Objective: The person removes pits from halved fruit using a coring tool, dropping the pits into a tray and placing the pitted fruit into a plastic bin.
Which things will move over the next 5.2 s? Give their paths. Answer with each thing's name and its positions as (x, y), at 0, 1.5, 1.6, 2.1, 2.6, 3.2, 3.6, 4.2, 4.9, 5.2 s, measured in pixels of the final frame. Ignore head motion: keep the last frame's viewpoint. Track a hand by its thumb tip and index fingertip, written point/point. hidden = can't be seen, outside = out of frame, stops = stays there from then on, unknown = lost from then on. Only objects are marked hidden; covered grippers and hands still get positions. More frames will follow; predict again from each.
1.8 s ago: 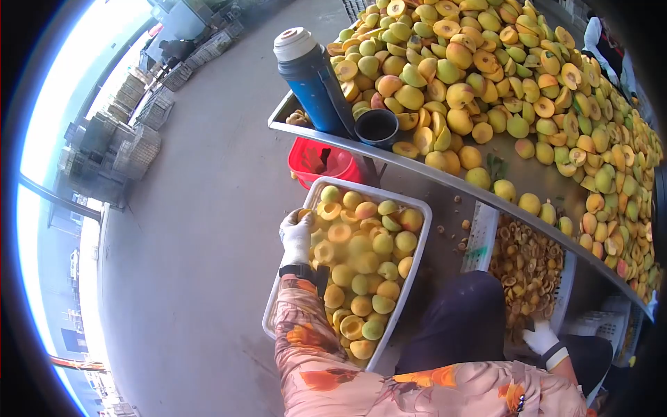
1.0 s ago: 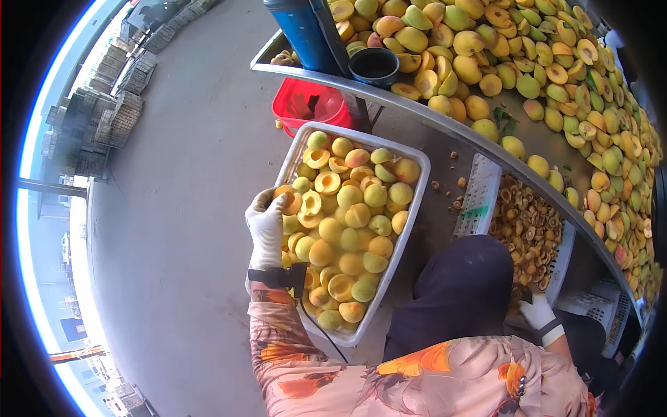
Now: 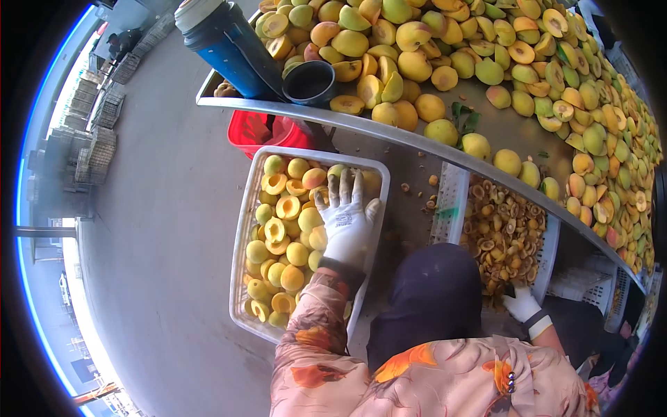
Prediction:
metal coring tool: (509, 289) (513, 285) (512, 286) (521, 286) (562, 302) (522, 323) (571, 374) (566, 372) (567, 359) (569, 365)
yellow peach half: hidden hidden hidden (408, 51) (576, 211) (581, 339) (587, 361) (593, 365) (594, 342) (596, 352)
left hand: (376, 199)/(356, 171) (367, 214)/(355, 197) (406, 150)/(394, 130) (443, 75)/(405, 50) (582, 215)/(577, 186) (593, 339)/(594, 306) (594, 369)/(596, 337) (601, 369)/(601, 343) (605, 338)/(603, 315) (612, 345)/(606, 324)
right hand: (503, 297)/(508, 281) (510, 298)/(514, 284) (511, 299)/(514, 283) (521, 298)/(518, 289) (553, 320)/(560, 298) (521, 336)/(522, 321) (557, 386)/(571, 374) (552, 384)/(565, 373) (555, 374)/(563, 357) (556, 385)/(556, 375)

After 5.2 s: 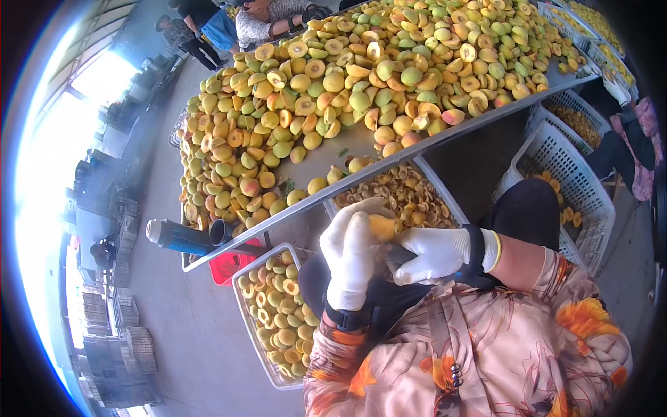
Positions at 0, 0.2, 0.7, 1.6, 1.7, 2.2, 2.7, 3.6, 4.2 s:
metal coring tool: (396, 253) (397, 250) (388, 248) (417, 247) (416, 247) (410, 244) (410, 230) (381, 236) (406, 243)
yellow peach half: (380, 226) (384, 225) (333, 242) (316, 367) (318, 367) hidden hidden hidden hidden
yellow peach half: hidden hidden hidden hidden hidden hidden (235, 188) (340, 217) (381, 231)
left hand: (358, 212)/(374, 203) (365, 213)/(384, 202) (287, 232)/(331, 212) (325, 366)/(320, 362) (328, 367)/(323, 366) (332, 363)/(329, 366) (250, 184)/(231, 183) (329, 214)/(329, 195) (365, 238)/(366, 210)
right hand: (397, 276)/(391, 269) (409, 280)/(413, 281) (416, 276)/(415, 281) (419, 256)/(419, 244) (419, 255)/(418, 242) (414, 254)/(416, 242) (412, 236)/(415, 228) (387, 255)/(386, 232) (410, 256)/(414, 237)

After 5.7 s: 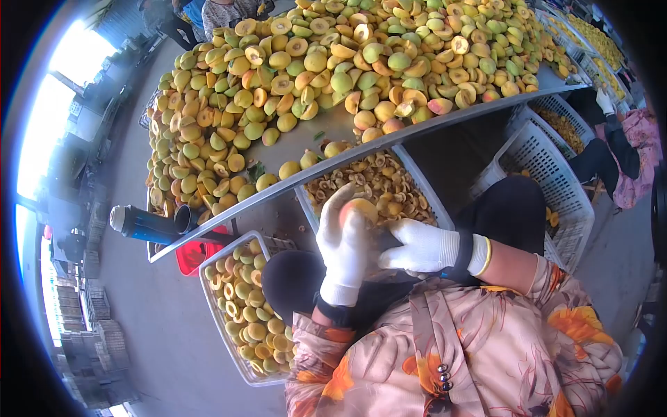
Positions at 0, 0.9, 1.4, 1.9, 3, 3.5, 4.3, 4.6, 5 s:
metal coring tool: (384, 239) (373, 243) (373, 248) (382, 233) (403, 243) (398, 248) (396, 243) (397, 239) (398, 238)
yellow peach half: (359, 214) (358, 216) (361, 221) (315, 228) (268, 376) hidden hidden hidden hidden
left hand: (355, 208)/(350, 190) (338, 195)/(354, 195) (342, 202)/(364, 198) (292, 221)/(310, 201) (276, 372)/(270, 374) (264, 374)/(264, 376) (288, 368)/(282, 372) (294, 374)/(284, 375) (293, 371)/(286, 371)
right hand: (380, 260)/(382, 257) (374, 270)/(377, 271) (382, 270)/(391, 268) (398, 262)/(396, 263) (407, 253)/(402, 232) (402, 255)/(395, 239) (400, 251)/(396, 236) (401, 250)/(404, 237) (401, 246)/(397, 233)

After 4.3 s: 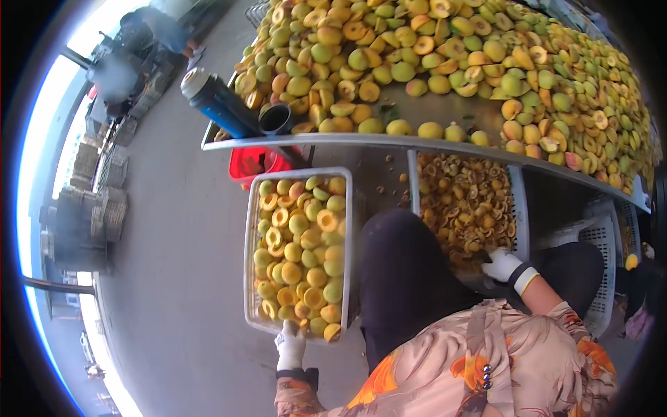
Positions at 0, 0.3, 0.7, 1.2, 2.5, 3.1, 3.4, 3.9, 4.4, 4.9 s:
metal coring tool: (482, 255) (487, 253) (485, 252) (491, 244) (501, 228) (483, 276) (499, 276) (496, 273) (505, 265) (539, 271)
yellow peach half: (430, 131) (430, 131) (430, 131) (430, 131) (470, 203) (471, 248) (485, 250) (491, 245) (515, 240) (509, 218)
left hand: (305, 326)/(296, 327) (306, 333)/(295, 330) (308, 331)/(300, 326) (304, 325)/(296, 325) (490, 197)/(481, 175) (471, 240)/(477, 227) (499, 230)/(499, 236) (500, 216)/(503, 224) (527, 205)/(528, 219) (511, 177)/(534, 202)
right hand: (483, 265)/(483, 248) (487, 265)/(491, 254) (485, 260)/(486, 247) (488, 253)/(492, 235) (497, 251)/(512, 231) (484, 294)/(492, 277) (501, 304)/(494, 283) (496, 295)/(490, 285) (503, 297)/(490, 279) (542, 312)/(537, 310)

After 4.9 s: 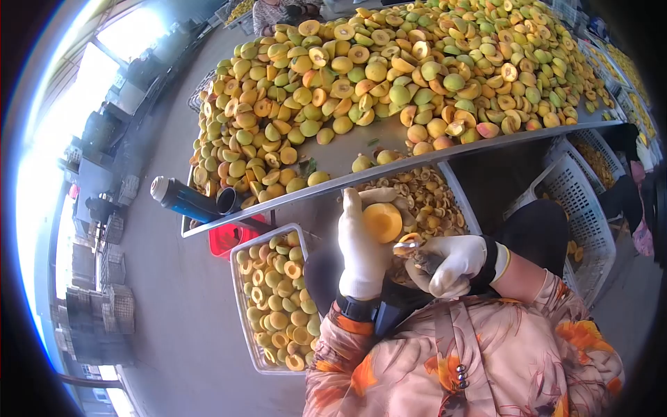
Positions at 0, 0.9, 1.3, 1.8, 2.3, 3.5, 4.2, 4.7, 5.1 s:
metal coring tool: (417, 255) (416, 268) (417, 264) (419, 252) (430, 236) (426, 234) (421, 255) (425, 247) (425, 248)
yellow peach half: (380, 222) (268, 361) hidden hidden hidden hidden hidden hidden hidden
left hand: (349, 194)/(393, 200) (272, 360)/(262, 359) (283, 352)/(266, 358) (247, 267)/(241, 261) (388, 71)/(376, 56) (386, 211)/(403, 194) (384, 210)/(406, 207) (394, 199)/(410, 199) (396, 195)/(413, 195)
right hand: (435, 290)/(436, 290) (418, 281)/(418, 270) (417, 278)/(425, 266) (421, 264)/(425, 255) (435, 247)/(435, 242) (430, 254)/(437, 238) (414, 273)/(417, 249) (421, 269)/(419, 248) (420, 268)/(410, 249)

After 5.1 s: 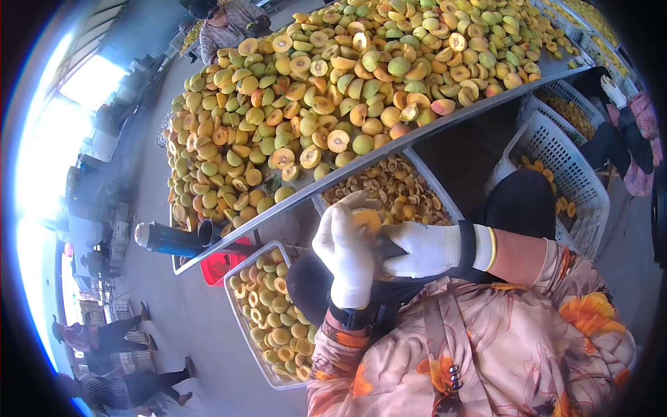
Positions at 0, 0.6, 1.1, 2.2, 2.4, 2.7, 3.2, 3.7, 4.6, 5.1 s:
metal coring tool: (387, 247) (387, 253) (403, 246) (398, 234) (397, 228) (396, 223) (370, 200) (381, 253) (391, 253) (390, 251)
yellow peach half: (366, 220) (346, 224) (258, 347) hidden hidden hidden hidden hidden hidden hidden
yellow peach half: (311, 156) (311, 156) (311, 156) (311, 156) (308, 155) (316, 156) (332, 187) (354, 224) (364, 226) (371, 223)
left hand: (336, 205)/(358, 198) (321, 207)/(361, 196) (262, 343)/(258, 340) (248, 222)/(244, 216) (311, 156)/(297, 142) (325, 155)/(314, 149) (319, 170)/(326, 158) (328, 221)/(337, 204) (341, 213)/(359, 201) (341, 203)/(367, 197)
right hand: (384, 269)/(372, 251) (411, 288)/(414, 286) (410, 263)/(406, 243) (397, 244)/(400, 232) (397, 239)/(402, 227) (394, 232)/(399, 221) (377, 220)/(381, 198) (378, 272)/(379, 253) (397, 276)/(373, 263) (397, 277)/(389, 273)

